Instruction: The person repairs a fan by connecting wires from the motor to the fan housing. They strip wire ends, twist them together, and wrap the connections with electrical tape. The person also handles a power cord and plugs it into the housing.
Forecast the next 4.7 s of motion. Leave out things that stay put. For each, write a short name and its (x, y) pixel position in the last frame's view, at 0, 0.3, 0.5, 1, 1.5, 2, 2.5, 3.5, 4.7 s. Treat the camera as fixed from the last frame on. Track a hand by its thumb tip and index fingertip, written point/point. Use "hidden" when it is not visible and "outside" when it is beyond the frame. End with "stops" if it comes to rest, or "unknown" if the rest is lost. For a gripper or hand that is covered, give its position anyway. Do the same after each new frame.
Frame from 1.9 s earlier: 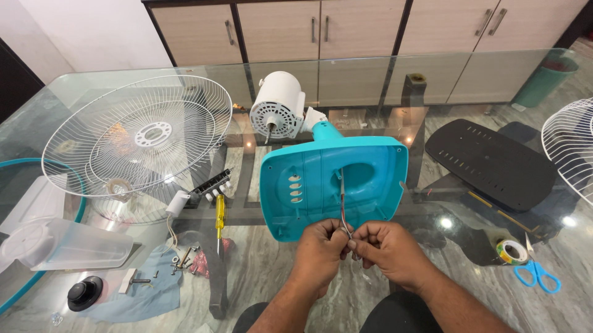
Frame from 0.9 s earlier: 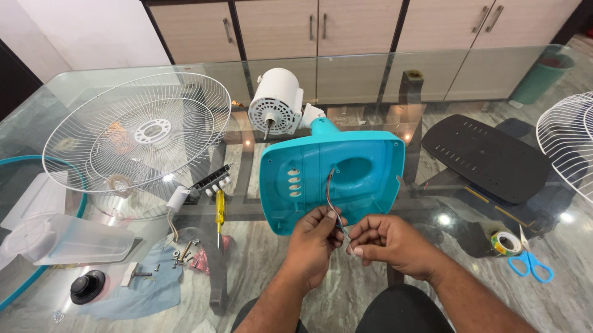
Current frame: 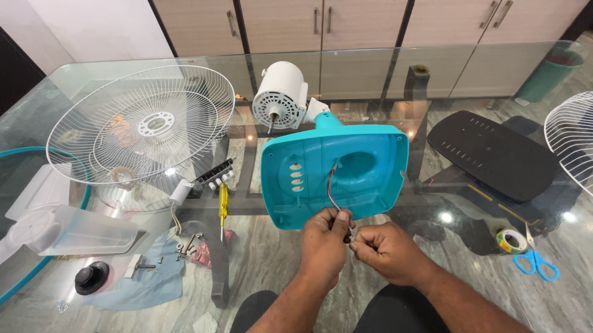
bundle of coloured motor wires: (331, 197) (333, 197) (334, 198) (338, 197) (340, 199) (342, 202) (343, 205) (335, 201) (320, 197)
thin bare metal wire: hidden hidden hidden (359, 253) (360, 259) (362, 266) (363, 272) hidden (361, 312)
left hand: (345, 211)/(353, 219) (347, 211)/(352, 224) (349, 212)/(354, 224) (350, 213)/(356, 224) (351, 214)/(358, 225) (351, 213)/(359, 225) (351, 215)/(358, 224) (338, 209)/(349, 215) (318, 199)/(330, 203)
right hand: (352, 246)/(370, 259) (354, 254)/(373, 264) (354, 258)/(378, 265) (359, 268)/(386, 270) (362, 277)/(388, 278) (360, 287)/(384, 296) (363, 297)/(388, 308) (409, 262)/(415, 284) (400, 280)/(418, 303)

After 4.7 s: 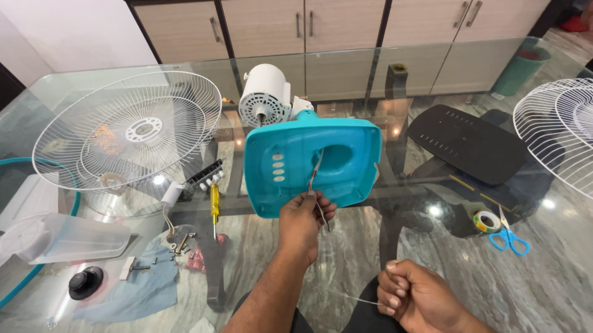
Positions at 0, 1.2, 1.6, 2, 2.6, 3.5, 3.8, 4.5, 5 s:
bundle of coloured motor wires: (310, 189) (318, 201) stops
thin bare metal wire: (356, 298) (326, 251) (307, 248) (295, 248) (277, 248) hidden hidden hidden hidden
white cylindrical capacitor with leads: (172, 193) (172, 193) (172, 193) (172, 193) (172, 193) (172, 193) (172, 193) (167, 194) (142, 264)
left hand: (310, 192)/(322, 196) (321, 254)/(322, 261) (302, 250)/(304, 249) (285, 238)/(293, 239) (284, 252)/(282, 242) (163, 230)/(163, 230) (165, 219)/(151, 204) (152, 214)/(149, 211) (100, 272)/(92, 277)
right hand: (391, 265)/(409, 285) (357, 223)/(353, 238) (315, 251)/(310, 249) (285, 274)/(276, 273) (287, 238)/(285, 241) (246, 272)/(241, 267) (247, 277)/(244, 274) (264, 297)/(264, 293) (213, 274)/(210, 256)

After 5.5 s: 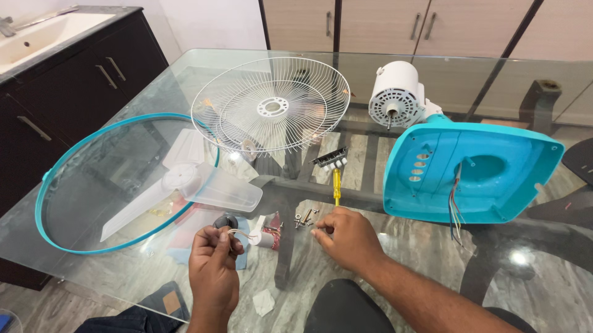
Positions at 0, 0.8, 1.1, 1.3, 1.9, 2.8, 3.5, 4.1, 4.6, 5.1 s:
white cylindrical capacitor with leads: (262, 240) (289, 239) (285, 240) (285, 240) (291, 240) hidden (456, 287) (461, 305) (463, 298) (464, 298)
left hand: (222, 235)/(218, 232) (250, 238)/(258, 232) (241, 237)/(249, 232) (242, 235)/(248, 231) (251, 234)/(255, 231) (446, 238)/(432, 199) (460, 263)/(451, 223) (464, 254)/(455, 256) (441, 258)/(429, 257) (440, 259)/(438, 214)
right hand: (315, 233)/(320, 229) (317, 237)/(321, 218) (307, 236)/(320, 221) (307, 237)/(312, 224) (325, 232)/(330, 232) (458, 248)/(453, 241) (455, 247)/(451, 245) (450, 263)/(456, 266) (462, 254)/(469, 249) (476, 253)/(486, 260)

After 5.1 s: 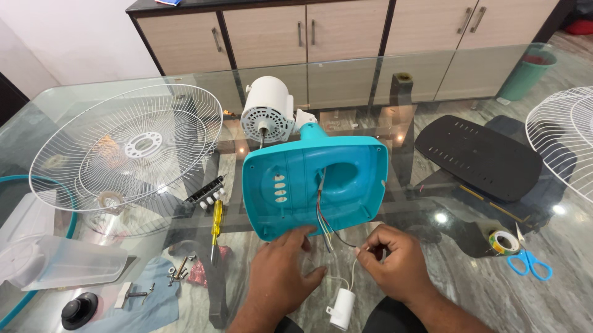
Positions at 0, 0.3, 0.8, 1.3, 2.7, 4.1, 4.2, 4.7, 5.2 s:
bundle of coloured motor wires: (321, 212) (320, 210) (311, 209) (316, 210) (315, 199) (318, 209) stops
white cylindrical capacitor with leads: (342, 308) (342, 310) (339, 306) (338, 304) (339, 283) (347, 297) (347, 297) (341, 297) (341, 298)
left hand: (322, 271)/(314, 226) (329, 263)/(330, 231) (307, 260)/(314, 242) (322, 262)/(323, 246) (337, 229)/(336, 226) (340, 240)/(337, 238) (340, 239)/(338, 239) (344, 241)/(341, 237) (340, 243)/(339, 243)
right hand: (357, 252)/(366, 256) (349, 262)/(350, 258) (344, 258)/(343, 250) (340, 255)/(344, 246) (345, 227)/(338, 230) (347, 234)/(340, 231) (346, 235)/(339, 231) (348, 231)/(344, 234) (373, 256)/(372, 240)

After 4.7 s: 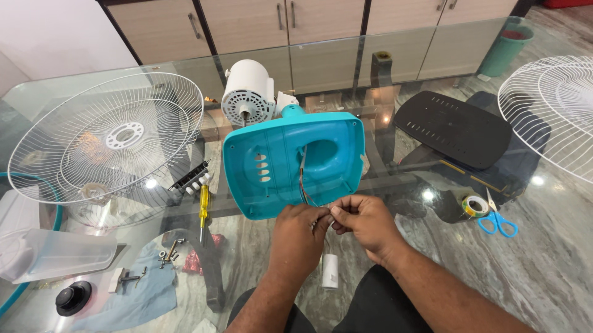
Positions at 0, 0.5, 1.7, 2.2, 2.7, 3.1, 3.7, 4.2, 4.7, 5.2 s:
white cylindrical capacitor with leads: (330, 271) (329, 272) (320, 272) (321, 268) (320, 270) (317, 265) stops
right hand: (334, 208)/(330, 212) (359, 231)/(358, 216) (333, 222)/(332, 217) (332, 212)/(334, 222) (330, 216)/(334, 211) (329, 214)/(332, 218) (331, 217)/(337, 213) (337, 213)/(332, 225) (334, 218)/(336, 218) (409, 197)/(422, 175)

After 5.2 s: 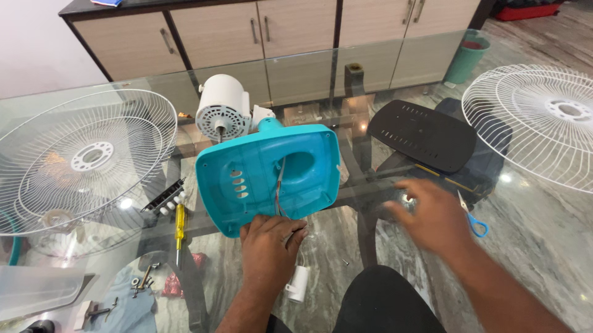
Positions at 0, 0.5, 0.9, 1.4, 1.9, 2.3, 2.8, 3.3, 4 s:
yellow-green tape roll: (437, 208) (427, 206) (315, 228) stops
left hand: (305, 232)/(302, 225) (312, 233)/(300, 224) (313, 237)/(296, 214) (321, 240)/(308, 215) (316, 238)/(306, 226) (313, 237)/(308, 233) (309, 233)/(302, 234) (309, 235)/(306, 234) (300, 233)/(297, 228)
right hand: (386, 205)/(398, 183) (407, 212)/(415, 207) (321, 236)/(320, 226) (320, 245)/(322, 227) (318, 244)/(327, 227) (320, 242)/(324, 228) (315, 246)/(324, 231) stops

